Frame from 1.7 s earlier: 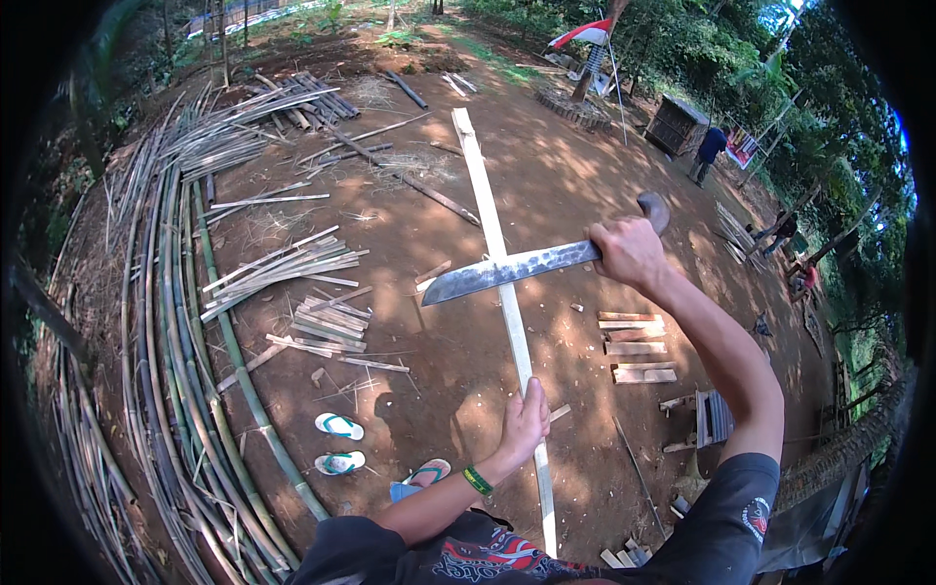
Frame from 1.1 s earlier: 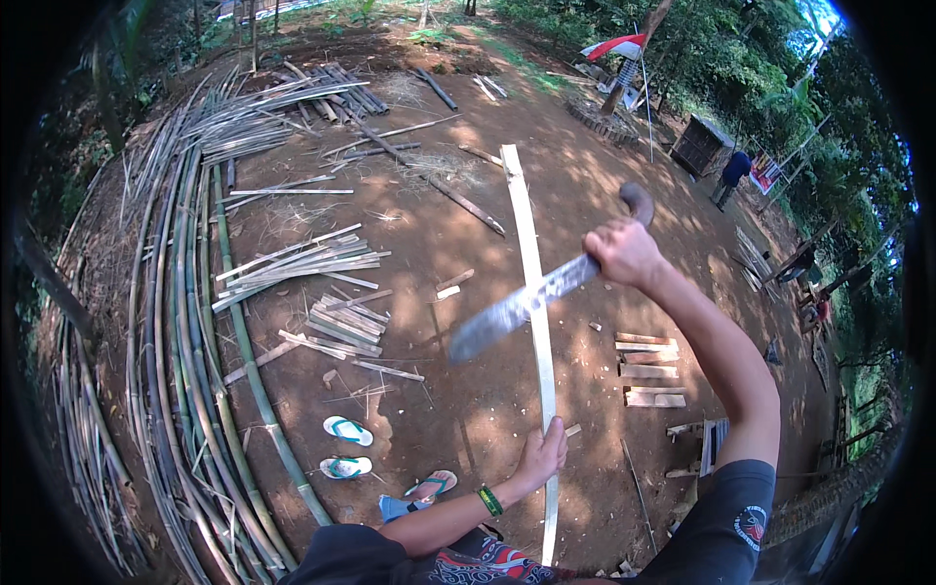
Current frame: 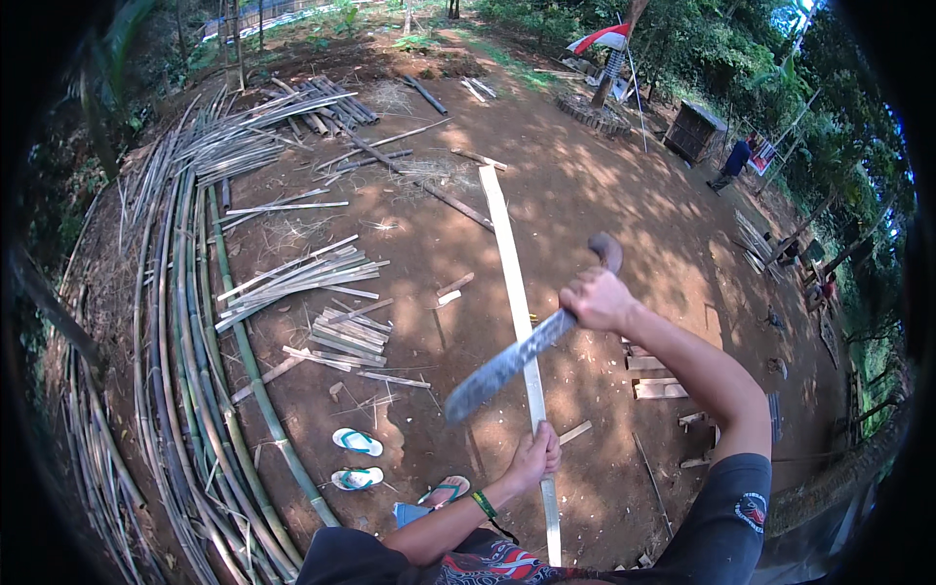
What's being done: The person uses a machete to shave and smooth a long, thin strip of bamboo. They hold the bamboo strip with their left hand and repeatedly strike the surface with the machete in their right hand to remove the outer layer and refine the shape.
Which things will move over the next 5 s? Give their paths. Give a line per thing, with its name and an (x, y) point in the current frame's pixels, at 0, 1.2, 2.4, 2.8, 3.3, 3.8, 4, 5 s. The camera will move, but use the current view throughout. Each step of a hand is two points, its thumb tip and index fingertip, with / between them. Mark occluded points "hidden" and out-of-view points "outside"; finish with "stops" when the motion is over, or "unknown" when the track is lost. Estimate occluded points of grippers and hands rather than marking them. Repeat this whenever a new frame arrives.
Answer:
machete with curved wooden handle: (535, 341) (512, 397) (483, 318) (485, 245) (529, 143) (516, 367) (550, 184) (514, 260)
long thin pale bamboo strip: (529, 363) (509, 365) (496, 373) (499, 367) (503, 369) (514, 383) (515, 383) (496, 375)
left hand: (543, 423)/(549, 447) (515, 426)/(534, 439) (499, 430)/(517, 461) (502, 429)/(518, 460) (510, 441)/(535, 449) (519, 444)/(533, 454) (524, 452)/(534, 462) (506, 421)/(516, 440)
right hand: (571, 313)/(581, 308) (546, 365)/(556, 358) (537, 312)/(546, 306) (539, 262)/(548, 256) (584, 187)/(589, 187) (560, 332)/(567, 327) (590, 208)/(599, 210) (564, 245)/(569, 243)

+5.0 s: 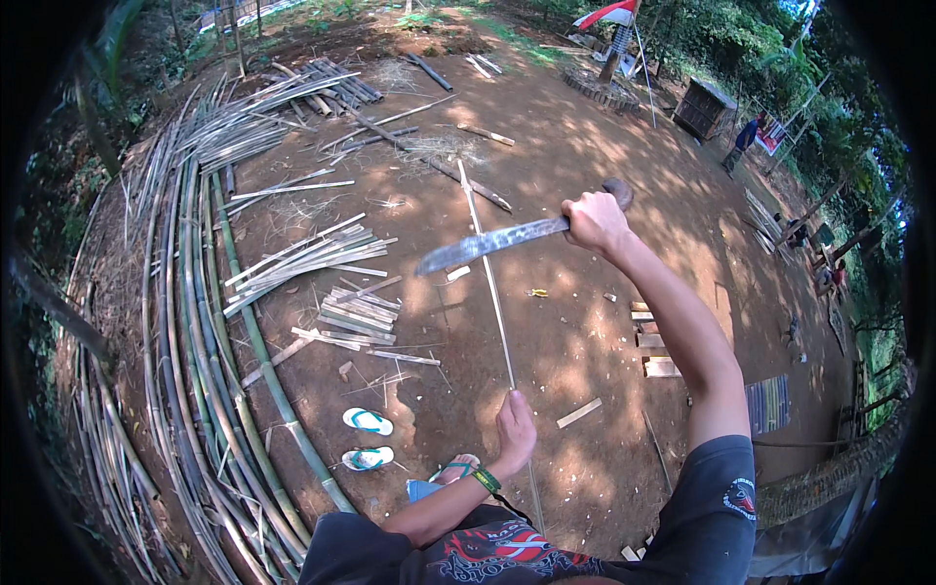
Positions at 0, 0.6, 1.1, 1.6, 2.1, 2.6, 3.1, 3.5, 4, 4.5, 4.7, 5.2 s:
machete with curved wooden handle: (524, 233) (511, 306) (519, 182) (535, 370) (549, 130) (515, 311) (536, 148) (513, 292) (591, 120) (533, 163) (559, 130) (601, 132)
long thin pale bamboo strip: (506, 351) (509, 349) (517, 354) (533, 340) (535, 345) (525, 355) (522, 363) (518, 356) (531, 358) (525, 365) (521, 359) (544, 369)
left hand: (516, 399)/(526, 418) (523, 408)/(535, 425) (519, 403)/(545, 413) (527, 396)/(547, 422) (532, 421)/(550, 442) (521, 411)/(543, 437) (516, 421)/(539, 447) (518, 416)/(538, 439) (537, 436)/(548, 452) (542, 446)/(545, 457) (537, 435)/(541, 447) (553, 448)/(558, 457)
right hand: (575, 217)/(580, 215) (564, 280)/(571, 275) (574, 197)/(581, 195) (583, 354)/(590, 346) (598, 162)/(605, 160) (560, 288)/(567, 279) (578, 180)/(586, 182) (561, 289)/(568, 282) (626, 153)/(637, 157) (584, 205)/(591, 202) (602, 172)/(609, 175) (628, 165)/(638, 171)

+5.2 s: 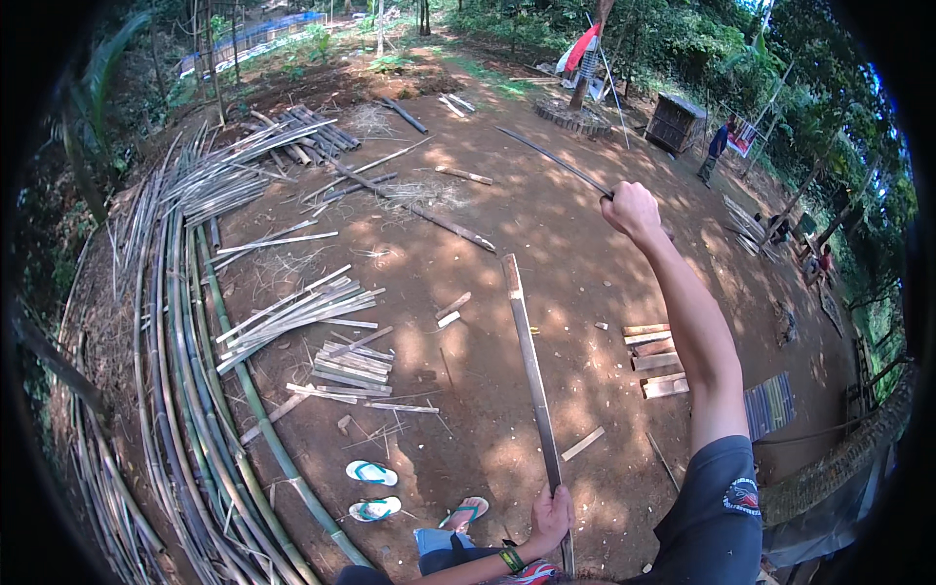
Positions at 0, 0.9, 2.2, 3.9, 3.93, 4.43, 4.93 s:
machete with curved wooden handle: (576, 173) (522, 415) outside outside outside outside outside
long thin pale bamboo strip: (541, 412) (525, 405) (549, 478) outside outside outside outside
left hand: (559, 487)/(564, 494) (533, 456)/(551, 472) (561, 455)/(549, 488) outside outside outside/(581, 580) (557, 505)/(580, 487)
right hand: (605, 203)/(616, 207) (562, 385)/(566, 374) outside outside outside outside outside

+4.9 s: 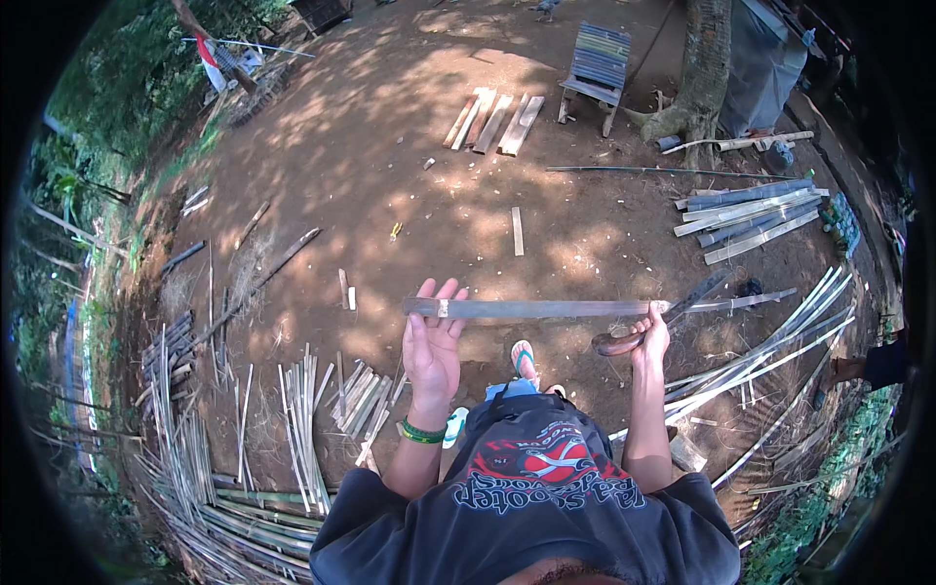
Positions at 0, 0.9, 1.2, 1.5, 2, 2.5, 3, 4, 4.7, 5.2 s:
machete with curved wooden handle: (673, 312) (659, 356) (646, 342) (615, 331) (504, 367) (455, 369) (467, 357) (557, 329) (579, 332) (517, 339)
long thin pale bamboo strip: (614, 309) (627, 320) (630, 313) (605, 322) (593, 330) (577, 341) (581, 342) (620, 322) (642, 315) (632, 306)
left hand: (410, 315)/(428, 282) (419, 303)/(433, 308) (414, 305)/(438, 300) (417, 313)/(442, 306) (433, 343)/(434, 342) (442, 368)/(444, 363) (462, 379)/(460, 374) (490, 361)/(488, 352) (487, 355)/(486, 345) (486, 343)/(484, 337)
right hand: (657, 301)/(654, 315) (627, 378)/(633, 372) (616, 380)/(619, 380) (604, 381)/(601, 379) (530, 407)/(537, 400) (471, 409)/(495, 415) (487, 411)/(494, 425) (547, 387)/(553, 402) (571, 374)/(575, 394) (529, 383)/(545, 400)

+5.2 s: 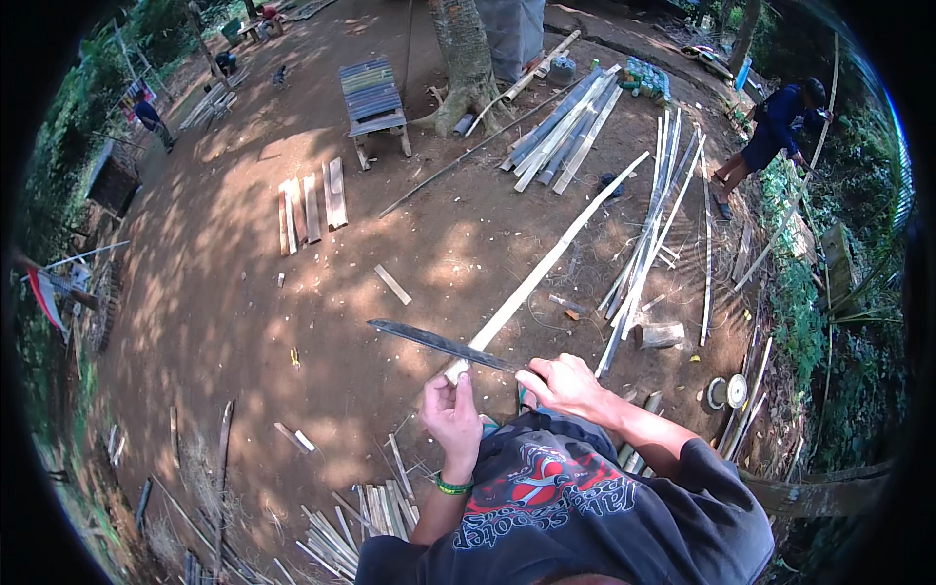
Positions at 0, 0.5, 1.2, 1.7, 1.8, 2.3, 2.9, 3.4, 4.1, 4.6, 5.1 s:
machete with curved wooden handle: (480, 358) (511, 316) (516, 327) (612, 219) (608, 215) (590, 220) (559, 244) (597, 244) (621, 264) (598, 272) (593, 255)
long thin pale bamboo strip: (547, 262) (551, 265) (565, 235) (581, 236) (590, 236) (555, 264) (484, 329) (471, 315) (462, 316) (465, 348) (469, 366)
left hand: (462, 379)/(457, 376) (468, 376)/(462, 373) (451, 371)/(444, 368) (461, 382)/(460, 378) (466, 386)/(463, 383) (415, 428)/(417, 428) (510, 365)/(443, 326) (450, 313)/(477, 311) (429, 316)/(465, 314) (427, 353)/(469, 344) (428, 379)/(477, 364)
right hand: (520, 380)/(540, 383) (541, 346)/(558, 356) (559, 337)/(572, 341) (609, 226)/(602, 244) (604, 222)/(596, 239) (577, 226)/(584, 238) (540, 258)/(551, 268) (589, 281)/(578, 274) (615, 313)/(612, 317) (603, 318)/(611, 323) (597, 297)/(596, 306)

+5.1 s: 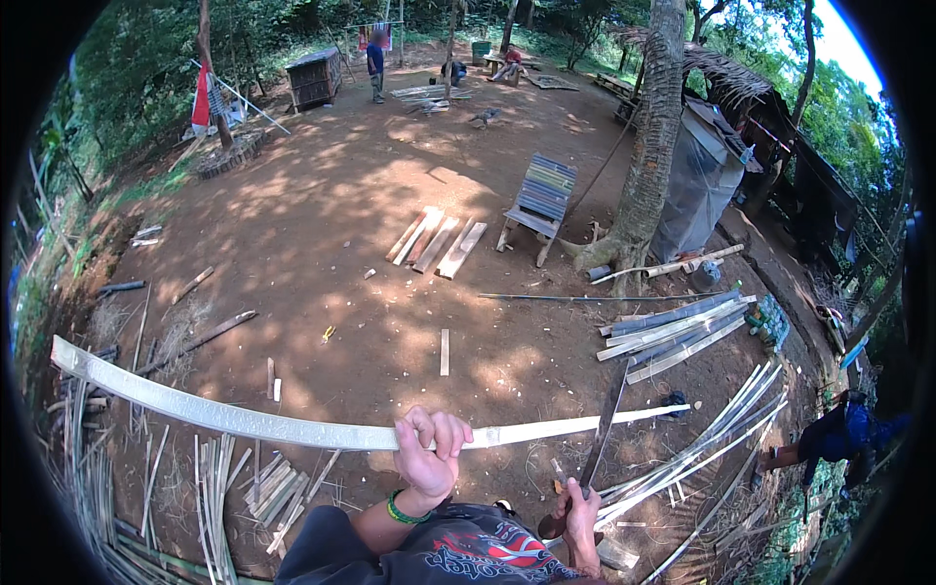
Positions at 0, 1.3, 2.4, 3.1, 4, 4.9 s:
machete with curved wooden handle: (597, 448) (599, 435) (617, 429) (566, 454) (517, 435) (528, 444)
long thin pale bamboo strip: (418, 437) (372, 459) (398, 453) (417, 441) (501, 419) (539, 426)
left hand: (385, 419)/(426, 442) (297, 455)/(333, 469) (414, 436)/(429, 457) (437, 419)/(447, 439) (461, 396)/(476, 425) (512, 469)/(501, 451)
right hand: (572, 481)/(566, 487) (576, 433)/(580, 438) (594, 450)/(592, 455) (545, 496)/(548, 502) (520, 497)/(533, 500) (567, 500)/(574, 502)

